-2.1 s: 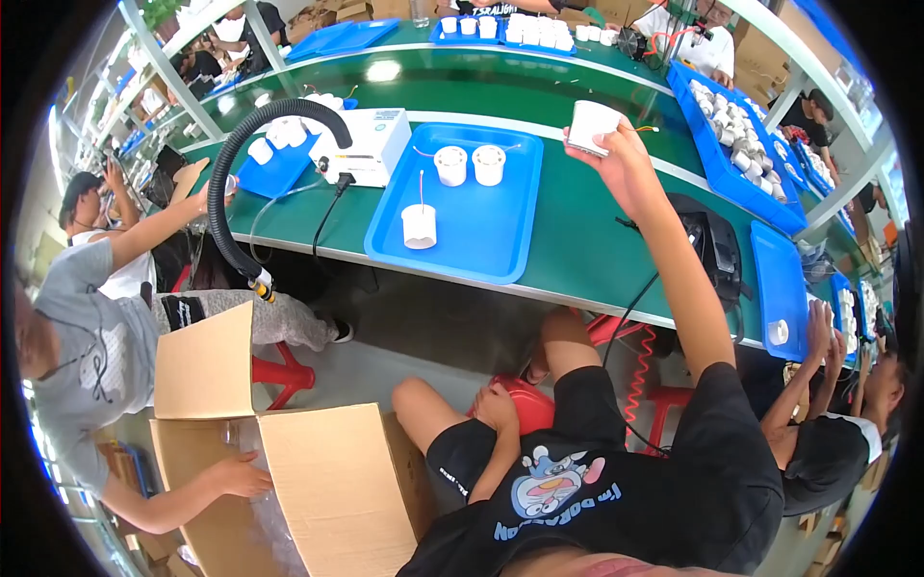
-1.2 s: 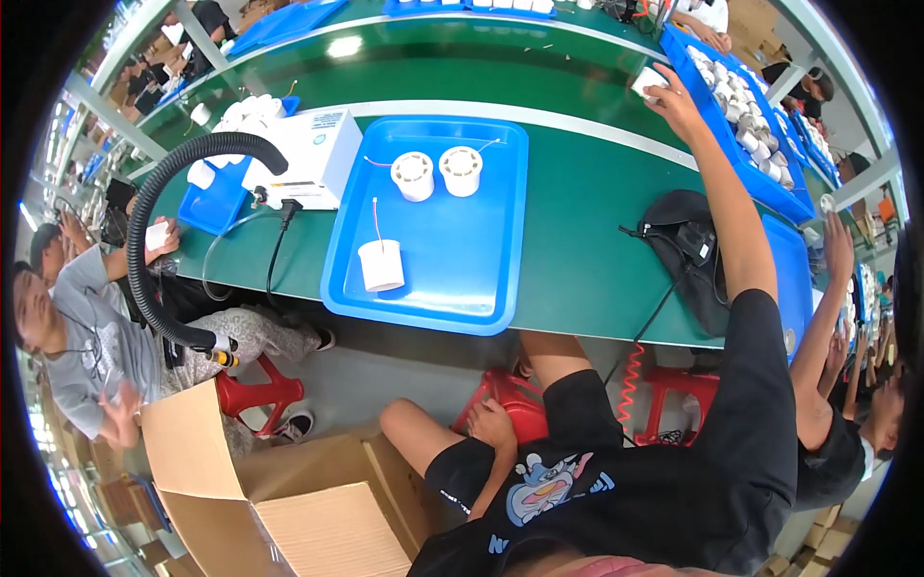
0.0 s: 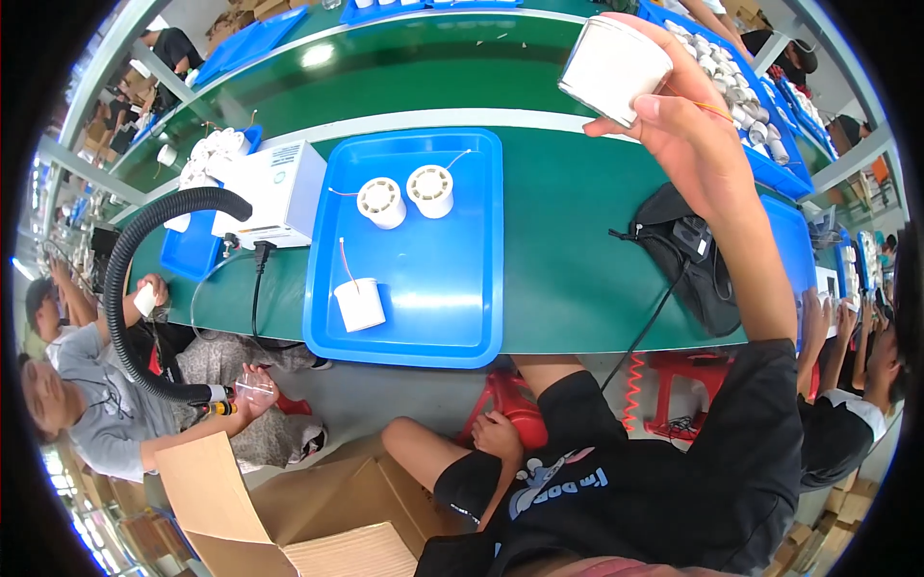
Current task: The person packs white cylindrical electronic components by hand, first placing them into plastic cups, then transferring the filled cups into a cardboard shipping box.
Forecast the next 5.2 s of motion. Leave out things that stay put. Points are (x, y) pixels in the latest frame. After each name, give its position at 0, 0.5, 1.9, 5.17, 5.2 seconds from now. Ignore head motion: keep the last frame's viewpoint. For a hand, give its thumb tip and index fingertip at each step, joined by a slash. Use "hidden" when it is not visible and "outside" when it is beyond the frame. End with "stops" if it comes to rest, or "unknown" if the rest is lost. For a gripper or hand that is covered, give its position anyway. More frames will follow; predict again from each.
white cylindrical component in clear cup: (614, 69) (587, 32) hidden (434, 46) (434, 46)
right hand: (650, 100)/(607, 22) (605, 34)/(594, 19) (510, 74)/(528, 59) (525, 151)/(537, 132) (530, 147)/(539, 130)

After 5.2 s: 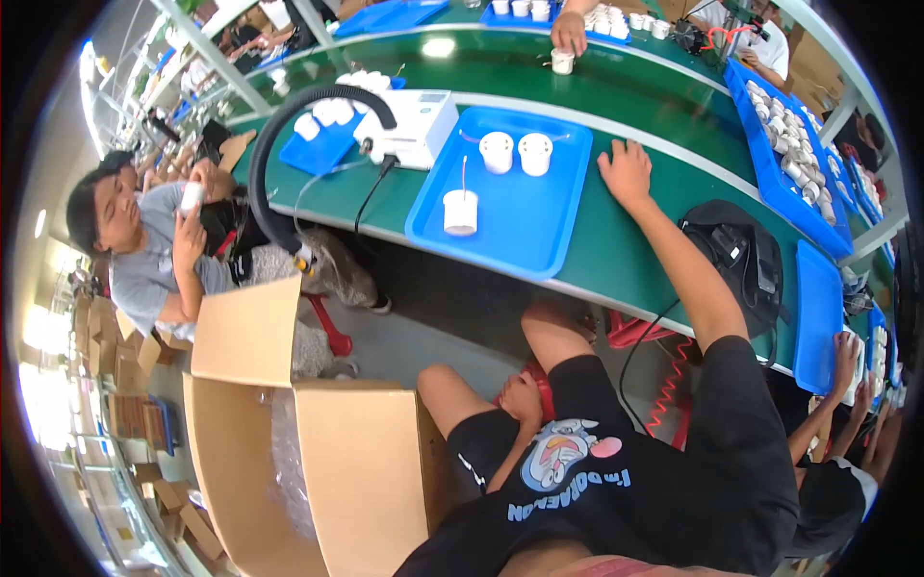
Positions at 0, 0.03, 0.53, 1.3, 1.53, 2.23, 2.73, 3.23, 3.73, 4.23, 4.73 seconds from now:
white cylindrical component with wire: (536, 153) (536, 153) (540, 143) (549, 186) (484, 329) (349, 272) (320, 300) (436, 320) (634, 285) (627, 283) (638, 281)
clear plastic cup: hidden hidden hidden hidden hidden outside (488, 568) (464, 419) (402, 315) (339, 298) (350, 283)
left hand: (525, 372)/(522, 382) (527, 372)/(523, 382) (537, 386)/(535, 382) (316, 466)/(300, 468) (327, 466)/(302, 460) outside outside/(476, 548) (433, 416)/(468, 401) (381, 320)/(395, 305) (322, 314)/(335, 296) (330, 294)/(346, 279)
right hand: (609, 153)/(621, 142) (613, 150)/(623, 141) (534, 152)/(542, 126) (575, 153)/(547, 154) (494, 287)/(466, 306) (353, 254)/(341, 271) (321, 310)/(325, 281) (436, 308)/(432, 304) (645, 267)/(639, 266) (642, 261)/(635, 259) (657, 261)/(648, 256)

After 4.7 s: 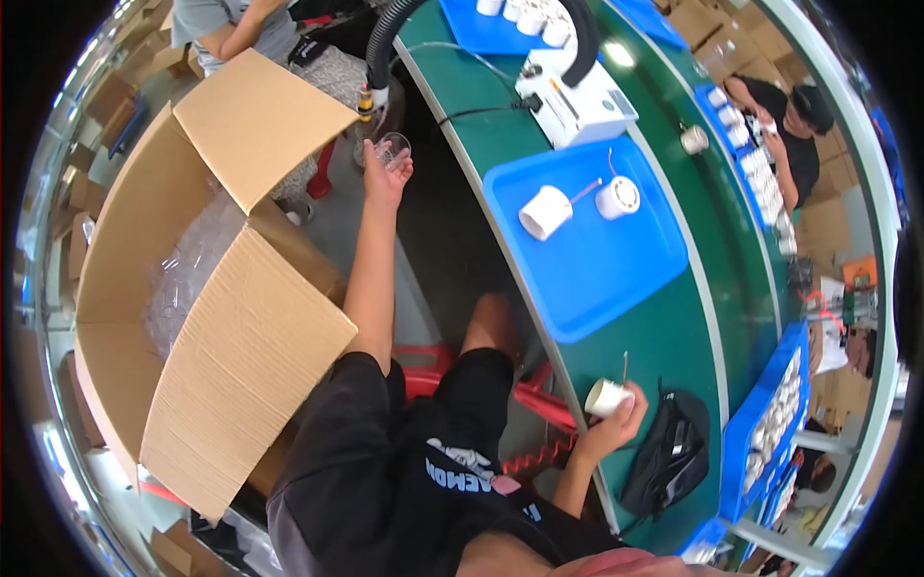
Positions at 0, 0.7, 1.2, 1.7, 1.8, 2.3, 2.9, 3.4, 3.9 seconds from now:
white cylindrical component with wire: (608, 400) (459, 387) (456, 379) (432, 374) (429, 370) (429, 401) (422, 402) (424, 388) (456, 376)
clear plastic cup: (391, 150) (406, 351) (413, 364) (403, 367) (401, 364) (424, 401) (417, 404) (420, 391) (455, 379)
left hand: (366, 142)/(391, 143) (422, 373)/(407, 318) (438, 396)/(418, 332) (420, 390)/(405, 332) (416, 388)/(401, 331) (431, 434)/(418, 370) (429, 438)/(411, 374) (448, 414)/(415, 364) (480, 392)/(453, 353)
right hand: (632, 400)/(629, 387) (467, 405)/(463, 371) (465, 407)/(468, 375) (445, 395)/(457, 349) (441, 393)/(456, 342) (448, 433)/(462, 374) (441, 433)/(445, 380) (446, 396)/(432, 370) (490, 371)/(454, 332)

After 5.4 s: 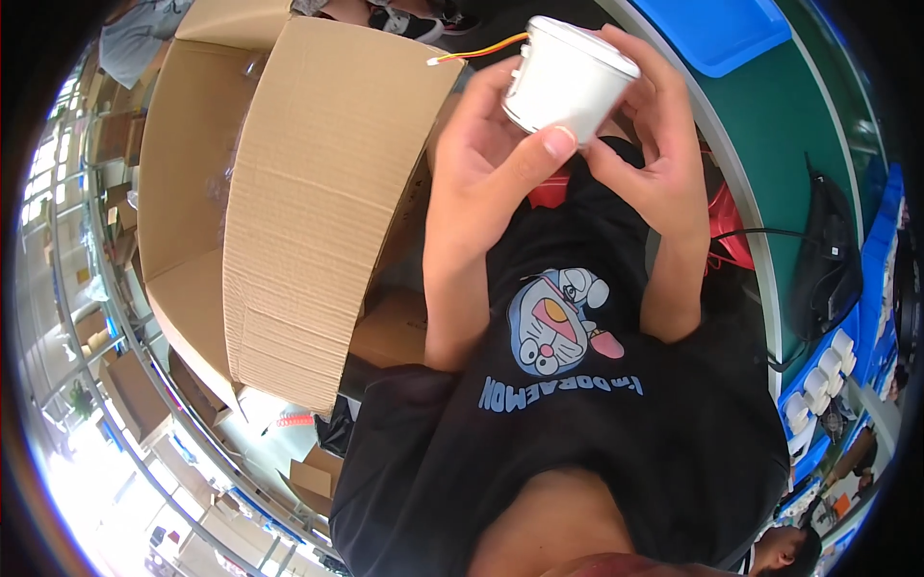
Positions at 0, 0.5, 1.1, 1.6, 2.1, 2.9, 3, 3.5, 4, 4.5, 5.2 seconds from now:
white cylindrical component with wire: (569, 82) (559, 82) (614, 99) (653, 83) (783, 86) hidden hidden hidden hidden hidden hidden
white cylindrical component with wire: outside outside outside outside outside outside outside outside hidden outside (552, 46)
clear plastic cup: (566, 87) (554, 86) (607, 100) (648, 86) (780, 85) hidden hidden hidden hidden hidden hidden
left hand: (571, 136)/(544, 64) (509, 101)/(547, 85) (604, 164)/(569, 63) (614, 151)/(610, 49) (608, 169)/(608, 106) (449, 297)/(440, 244) (265, 217)/(267, 201) (264, 191)/(246, 198) (287, 209)/(275, 210) (262, 191)/(262, 207) (221, 157)/(209, 145)
right hand: (587, 136)/(616, 34) (638, 110)/(605, 53) (635, 153)/(630, 53) (714, 106)/(675, 44) (791, 91)/(790, 67) unknown

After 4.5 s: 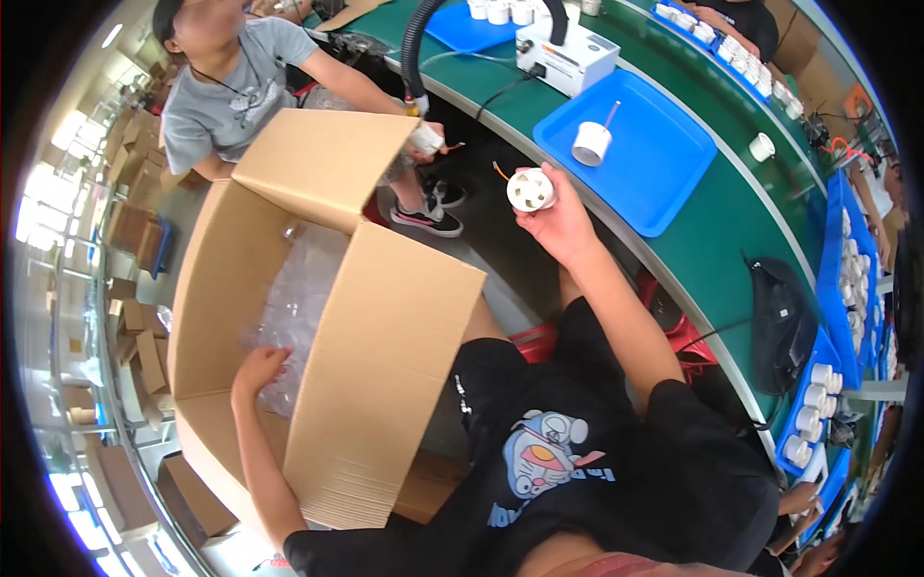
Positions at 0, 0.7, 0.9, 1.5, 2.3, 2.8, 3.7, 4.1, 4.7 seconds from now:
white cylindrical component with wire: (530, 190) (534, 239) (539, 264) (535, 277) (534, 274) (537, 223) (433, 139) (408, 158) (481, 242)
clear plastic cup: hidden (253, 321) (250, 260) (424, 171) (401, 154) (491, 227) (509, 372) (504, 375) (477, 363)
left hand: (289, 349)/(286, 363) (270, 315)/(254, 299) (246, 253)/(248, 229) (445, 175)/(411, 169) (379, 146)/(393, 151) (471, 223)/(494, 217) (487, 355)/(520, 354) (487, 359)/(515, 354) (455, 353)/(484, 342)
right hand: (548, 166)/(527, 173) (520, 225)/(524, 235) (521, 273)/(524, 263) (525, 284)/(525, 267) (523, 279)/(515, 264) (525, 209)/(528, 200) (444, 130)/(425, 137) (412, 136)/(413, 139) (482, 229)/(480, 235)

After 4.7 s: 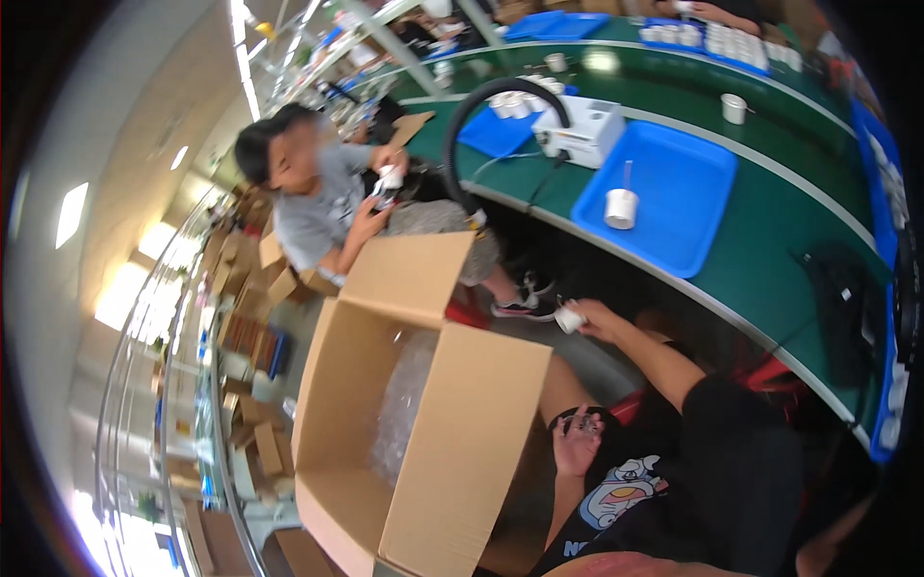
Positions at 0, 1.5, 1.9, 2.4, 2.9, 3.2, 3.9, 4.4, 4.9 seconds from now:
white cylindrical component with wire: (570, 317) (649, 356) (632, 372) (627, 377) (624, 378) (618, 374) (620, 368) (589, 375) (609, 372)
clear plastic cup: (580, 427) (624, 374) (627, 375) (623, 381) (621, 381) (617, 377) (621, 371) (589, 378) (606, 375)
left hand: (559, 421)/(586, 407) (651, 390)/(618, 343) (649, 396)/(611, 353) (650, 401)/(608, 361) (649, 394)/(602, 366) (636, 385)/(595, 368) (589, 369)/(624, 343) (565, 370)/(616, 362) (626, 385)/(585, 360)
right hand: (571, 305)/(571, 311) (673, 371)/(659, 321) (657, 388)/(638, 340) (654, 388)/(631, 346) (649, 385)/(628, 355) (633, 373)/(615, 356) (643, 310)/(613, 340) (637, 342)/(623, 353) (633, 343)/(615, 347)

